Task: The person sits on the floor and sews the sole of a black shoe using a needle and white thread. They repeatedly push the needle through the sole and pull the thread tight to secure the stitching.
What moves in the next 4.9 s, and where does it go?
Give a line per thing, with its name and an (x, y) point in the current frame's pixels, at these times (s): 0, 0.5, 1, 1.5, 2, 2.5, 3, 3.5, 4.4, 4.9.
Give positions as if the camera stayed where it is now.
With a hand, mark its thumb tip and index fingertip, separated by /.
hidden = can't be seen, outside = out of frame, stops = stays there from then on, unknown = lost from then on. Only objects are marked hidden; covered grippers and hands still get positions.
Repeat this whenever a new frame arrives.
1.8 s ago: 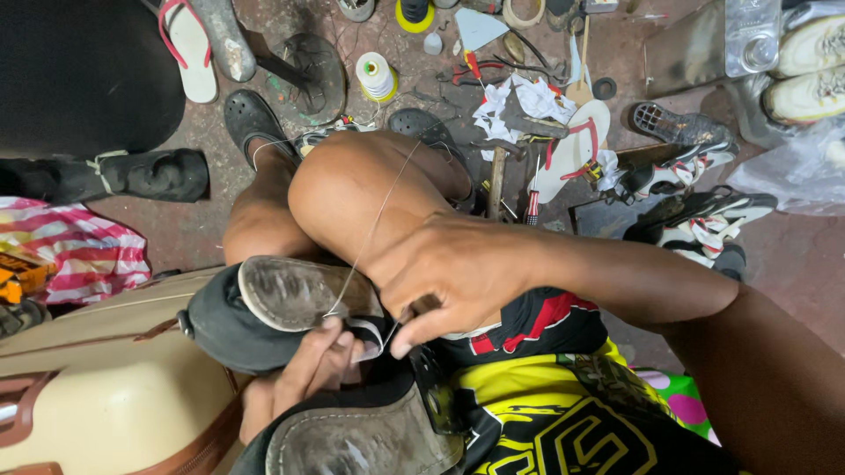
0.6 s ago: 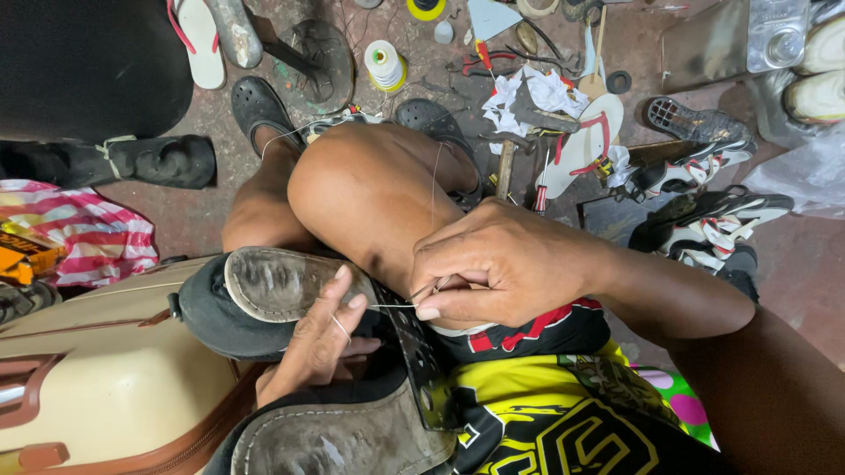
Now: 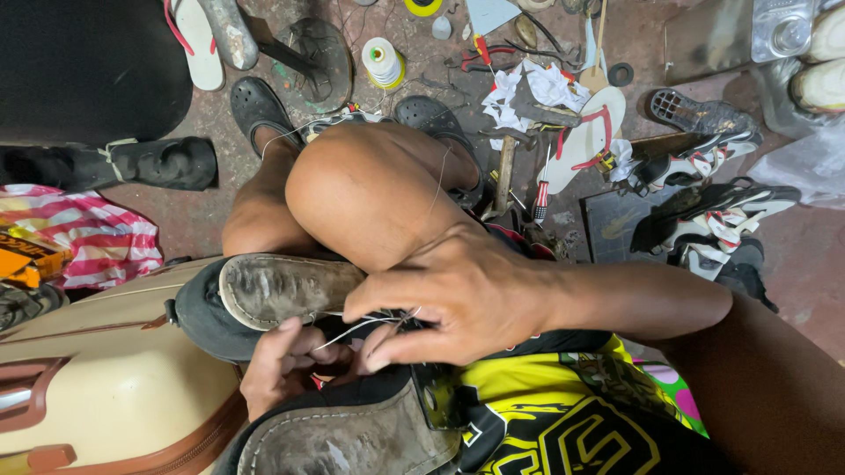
black shoe with worn grey sole: (304, 309) (314, 307) (323, 302) (322, 307) (315, 310) (325, 339) (318, 337) (316, 337) (322, 340) (292, 337)
sewing awl needle with brass handle: (403, 317) (391, 318) (381, 320) (372, 321) (405, 291) (445, 256) (385, 282) (388, 288) (402, 266) (329, 289)
white thread: (354, 329) (359, 261) (413, 221) (381, 251) (392, 246) (372, 290) (342, 291) (352, 290) (350, 304) (374, 231)
left hand: (309, 343)/(302, 336) (265, 333)/(310, 350) (326, 361)/(285, 336) (275, 380)/(299, 332) (280, 381)/(319, 336) (213, 371)/(202, 364) (245, 337)/(245, 349) (271, 351)/(263, 335) (283, 341)/(263, 325) (321, 330)/(298, 296)
right hand: (385, 358)/(362, 313) (400, 191)/(401, 170) (523, 102)/(511, 67) (391, 317)/(355, 276) (363, 337)/(346, 300) (435, 285)/(397, 235) (350, 357)/(320, 262) (380, 346)/(329, 253) (367, 296)/(387, 287) (296, 315)/(324, 317)

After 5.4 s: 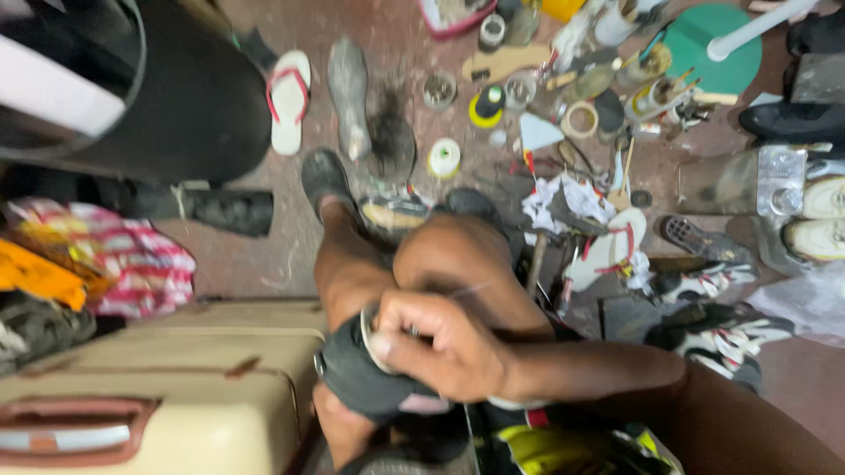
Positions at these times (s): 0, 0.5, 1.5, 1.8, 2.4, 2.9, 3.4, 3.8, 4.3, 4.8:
black shoe with worn grey sole: (370, 380) (384, 378) (406, 392) (406, 397) (409, 394) (399, 392) (397, 394) (423, 401) (423, 399) (416, 394)
sewing awl needle with brass handle: (446, 331) (433, 307) hidden hidden hidden hidden hidden hidden (492, 368) (480, 365)
white thread: (444, 326) (413, 352) (479, 314) (479, 313) (473, 315) (490, 304) (503, 296) (515, 294) (508, 291) (504, 289)
left hand: (393, 384)/(385, 372) (402, 395)/(378, 356) (384, 403)/(364, 376) (375, 405)/(360, 378) (387, 400)/(371, 380) (401, 391)/(387, 382) (409, 395)/(386, 375) (302, 426)/(284, 422) (380, 405)/(377, 402) (361, 386)/(377, 375)
right hand: (379, 344)/(399, 350) (411, 325)/(428, 341) (473, 376)/(445, 361) (476, 379)/(445, 364) (475, 389)/(434, 366) (471, 390)/(439, 369) (459, 392)/(433, 374) (472, 383)/(461, 373) (477, 381)/(464, 373) (471, 384)/(455, 375)

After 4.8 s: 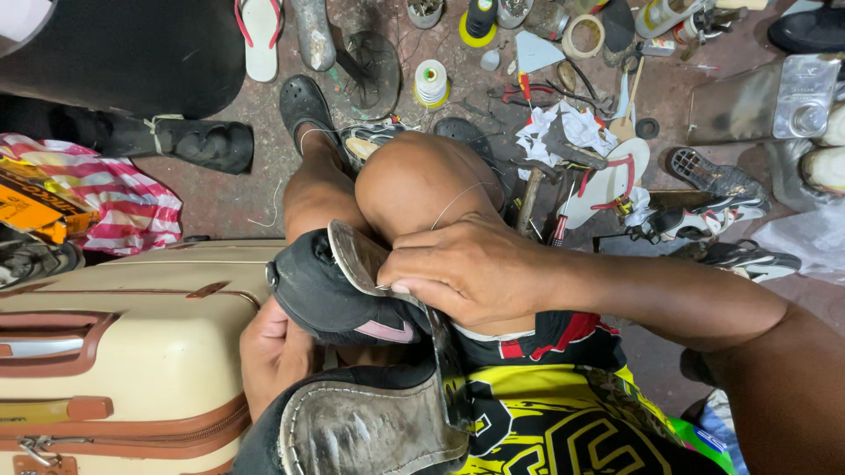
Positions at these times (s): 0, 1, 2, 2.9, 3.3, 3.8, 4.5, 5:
black shoe with worn grey sole: (357, 306) (356, 310) (358, 285) (353, 293) (358, 306) (346, 300) (373, 282) (379, 362)
sewing awl needle with brass handle: (416, 274) (393, 268) (424, 318) (496, 262) (547, 193) (480, 250) (512, 288) (468, 301)
white thread: (452, 202) (389, 271) (397, 297) (425, 271) (427, 249) (389, 269) (418, 292) (395, 327)
left hand: (306, 302)/(326, 294) (335, 314)/(338, 309) (368, 323)/(356, 298) (391, 357)/(390, 301) (352, 352)/(345, 306) (356, 368)/(362, 352) (383, 343)/(364, 278) (402, 332)/(372, 271)
right hand: (403, 290)/(390, 283) (395, 284)/(428, 256) (431, 325)/(437, 291) (490, 295)/(490, 281) (517, 209)/(510, 178) (455, 271)/(452, 264) (489, 310)/(486, 305) (434, 328)/(425, 318)

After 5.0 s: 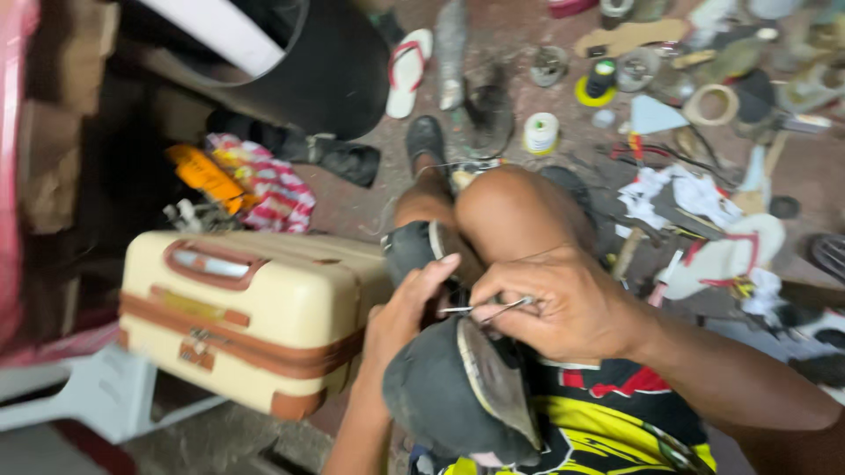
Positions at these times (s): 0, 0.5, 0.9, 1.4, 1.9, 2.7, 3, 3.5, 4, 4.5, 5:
black shoe with worn grey sole: (436, 336) (465, 343) (442, 306) (442, 289) (425, 302) (420, 292) (425, 296) (425, 291) (407, 272) (413, 270) (427, 289)
sewing awl needle with brass handle: (524, 302) (505, 303) (491, 304) (475, 304) (551, 267) (494, 277) (498, 269) (513, 252) (453, 255) hidden hidden
white thread: (456, 309) (476, 266) (484, 268) (478, 264) (475, 264) (466, 273) (465, 271) (460, 275) (489, 239) (516, 204) (465, 252)
left hand: (461, 320)/(448, 258) (471, 326)/(440, 251) (445, 347)/(400, 276) (423, 329)/(382, 268) (396, 290)/(397, 287) (378, 294)/(375, 283) (405, 298)/(414, 290) (389, 286)/(401, 273) (433, 288)/(436, 272) (421, 280)/(426, 265) (437, 304)/(420, 267)
right hand: (489, 318)/(483, 307) (511, 245)/(512, 229) (744, 69)/(775, 40) (494, 299)/(477, 263) (528, 286)/(512, 233) (465, 321)/(452, 237) (498, 312)/(472, 234) (482, 264)/(494, 265) (423, 258)/(445, 275) (418, 218)/(432, 238) (520, 240)/(505, 235)

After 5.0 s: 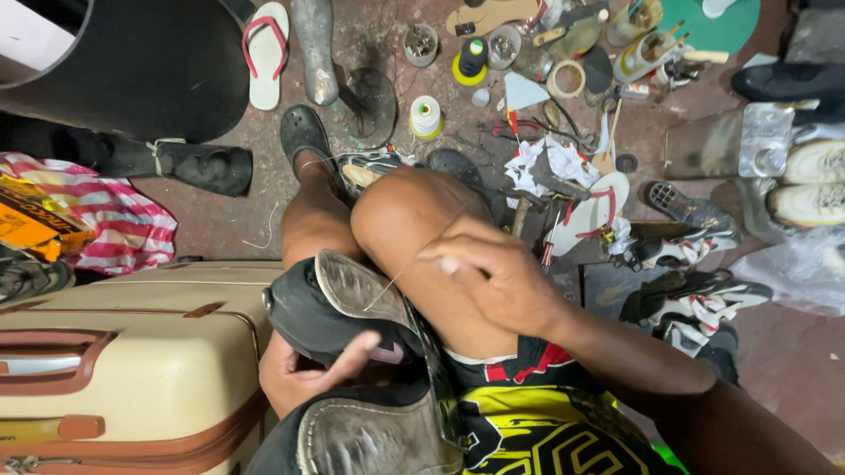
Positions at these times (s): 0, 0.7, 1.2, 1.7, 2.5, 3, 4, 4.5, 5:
black shoe with worn grey sole: (354, 327) (366, 342) (344, 336) (339, 338) (327, 311) (337, 352) (361, 346) stops
sewing awl needle with brass handle: hidden (380, 276) hidden hidden hidden hidden (419, 304) (423, 298) (377, 323)
white thread: (389, 284) (479, 230) (417, 249) (408, 246) (405, 247) (420, 252) (422, 252) (427, 247) (429, 245)
left hand: (369, 342)/(339, 304) (320, 351)/(314, 316) (310, 332)/(307, 307) (313, 332)/(308, 307) (323, 323)/(306, 307) (284, 353)/(286, 348) (340, 350)/(335, 339) (259, 344)/(281, 353) (330, 348)/(336, 346)
right hand: (445, 259)/(428, 255) (355, 312)/(333, 263) (384, 325)/(352, 314) (378, 331)/(344, 314) (377, 342)/(350, 320) (363, 339)/(365, 323) (402, 319)/(388, 319) (399, 312)/(388, 313) (398, 332)/(384, 320)

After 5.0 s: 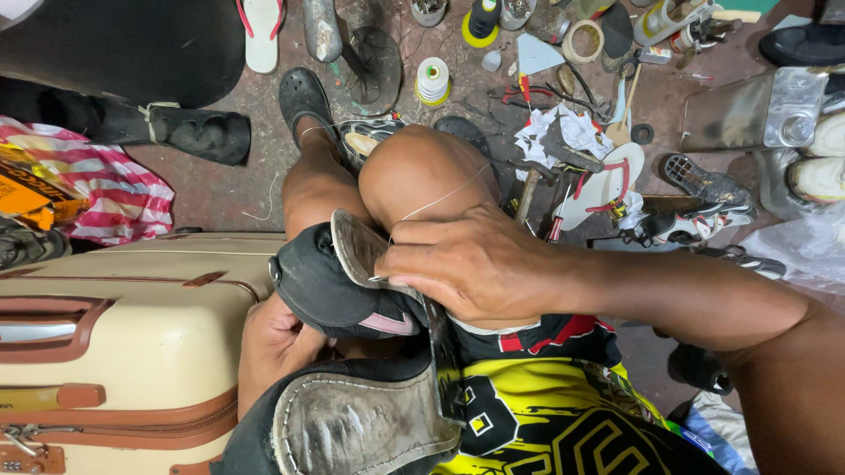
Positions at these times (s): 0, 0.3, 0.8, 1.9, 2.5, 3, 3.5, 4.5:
black shoe with worn grey sole: (359, 301) (362, 293) (359, 301) (398, 296) (376, 297) (378, 285) (381, 304) (378, 295)
sewing awl needle with brass handle: (379, 277) (385, 269) (387, 261) hidden (448, 242) hidden hidden hidden
white thread: (436, 201) (439, 198) (393, 241) (397, 228) (361, 273) (386, 299) (382, 288) (380, 213)
left hand: (330, 307)/(336, 306) (336, 302)/(338, 307) (321, 304)/(322, 300) (392, 279)/(361, 270) (286, 294)/(260, 269) (309, 312)/(329, 263) (385, 350)/(363, 212) (360, 364)/(286, 188)
right hand: (402, 287)/(386, 275) (417, 288)/(397, 267) (400, 271)/(425, 237) (406, 271)/(444, 258) (423, 268)/(417, 257) (435, 330)/(433, 324) (426, 252)/(424, 249) (667, 49)/(684, 46)

